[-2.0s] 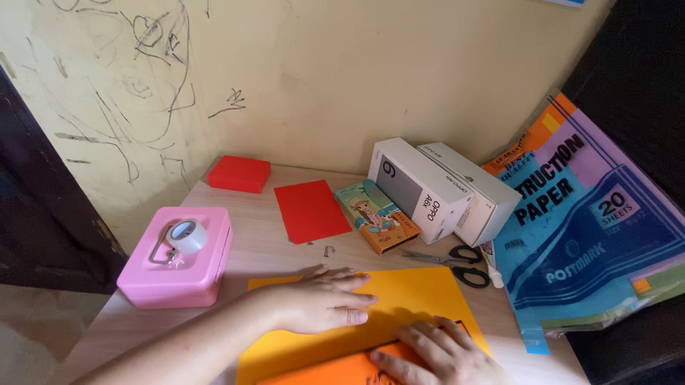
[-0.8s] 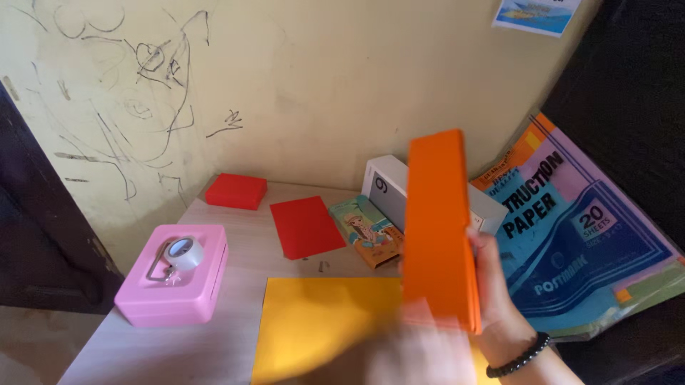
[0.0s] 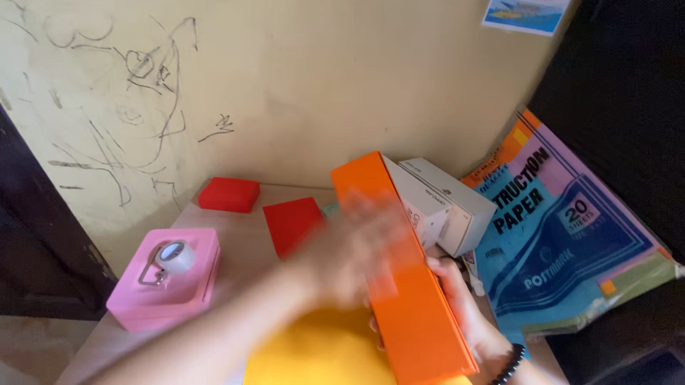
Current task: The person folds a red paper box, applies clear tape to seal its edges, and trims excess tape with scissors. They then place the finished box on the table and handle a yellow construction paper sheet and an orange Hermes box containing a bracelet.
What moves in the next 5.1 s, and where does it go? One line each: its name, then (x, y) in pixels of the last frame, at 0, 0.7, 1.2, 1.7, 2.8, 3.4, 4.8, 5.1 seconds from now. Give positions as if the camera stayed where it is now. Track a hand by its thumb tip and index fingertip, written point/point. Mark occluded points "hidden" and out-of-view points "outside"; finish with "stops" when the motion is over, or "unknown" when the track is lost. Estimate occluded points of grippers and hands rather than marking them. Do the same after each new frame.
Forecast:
orange Hermes box base: (402, 273) (373, 297) (358, 353) (350, 352) (371, 260) (330, 273) stops
orange Hermes box lid: (426, 262) (379, 283) (352, 342) (344, 344) (377, 255) (390, 250) (386, 254) (375, 275)
yellow construction paper sheet: (337, 348) (333, 342) (324, 328) stops
sparkly silver bracelet: hidden hidden hidden hidden hidden (356, 303) (335, 297) (334, 295)
left hand: (385, 276)/(404, 234) (276, 353)/(271, 295) (317, 350)/(322, 299) (316, 315)/(318, 294) (333, 264)/(335, 252) (315, 273)/(335, 268) (322, 292)/(327, 256) (319, 287)/(320, 249)
right hand: (435, 258)/(385, 266) (423, 355)/(413, 276) (395, 372)/(367, 318) outside/(366, 316) (390, 270)/(379, 273) (411, 261)/(408, 258) (397, 276)/(414, 248) (379, 313)/(401, 261)

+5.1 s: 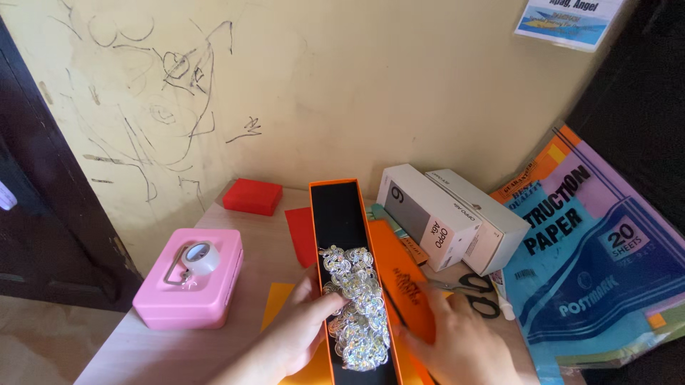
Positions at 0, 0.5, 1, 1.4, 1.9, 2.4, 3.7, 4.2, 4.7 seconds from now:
orange Hermes box base: (353, 284) (358, 291) (365, 290) (352, 293) (344, 290) (342, 295) (339, 283) (366, 275) (377, 304)
orange Hermes box lid: (408, 294) (409, 307) (409, 307) (401, 301) (427, 273) (378, 283) (362, 274) (388, 267) (395, 285)
sparkly silver bracelet: (356, 308) (359, 319) (363, 312) (354, 304) (344, 300) (352, 327) hidden hidden hidden
left hand: (342, 299)/(343, 260) (349, 302)/(354, 270) (361, 314)/(362, 276) (347, 293)/(347, 274) (340, 290)/(338, 268) (363, 307)/(354, 275) (320, 269)/(357, 270) (339, 275)/(334, 247) (306, 245)/(308, 232)
right hand: (402, 330)/(426, 277) (367, 362)/(373, 290) (352, 359)/(372, 285) (399, 335)/(416, 278) (423, 302)/(442, 260) (378, 333)/(392, 275) (363, 342)/(378, 279) (409, 325)/(384, 280) (424, 338)/(418, 304)

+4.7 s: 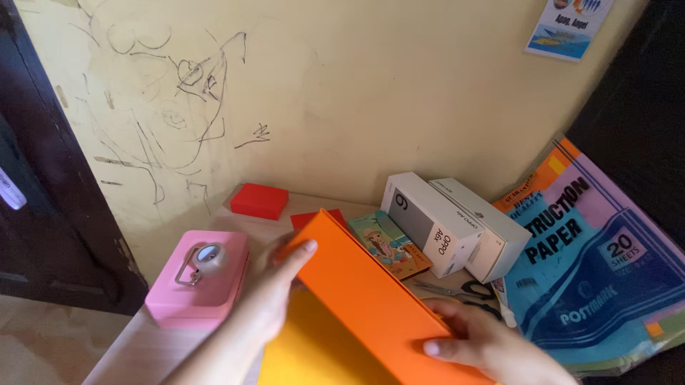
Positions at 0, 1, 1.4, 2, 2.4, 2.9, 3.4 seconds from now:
orange Hermes box base: (380, 310) (382, 355) (373, 373) (378, 370) stops
orange Hermes box lid: (398, 291) (386, 339) (377, 361) (378, 358) stops
left hand: (311, 250)/(313, 237) outside/(282, 307) outside/(288, 313) outside/(281, 313) outside/(282, 308) outside/(281, 311) outside/(283, 299)
right hand: (426, 344)/(420, 311) (442, 379)/(440, 343) outside/(441, 345) outside/(471, 319) outside/(473, 321) outside/(473, 326) outside/(438, 329)

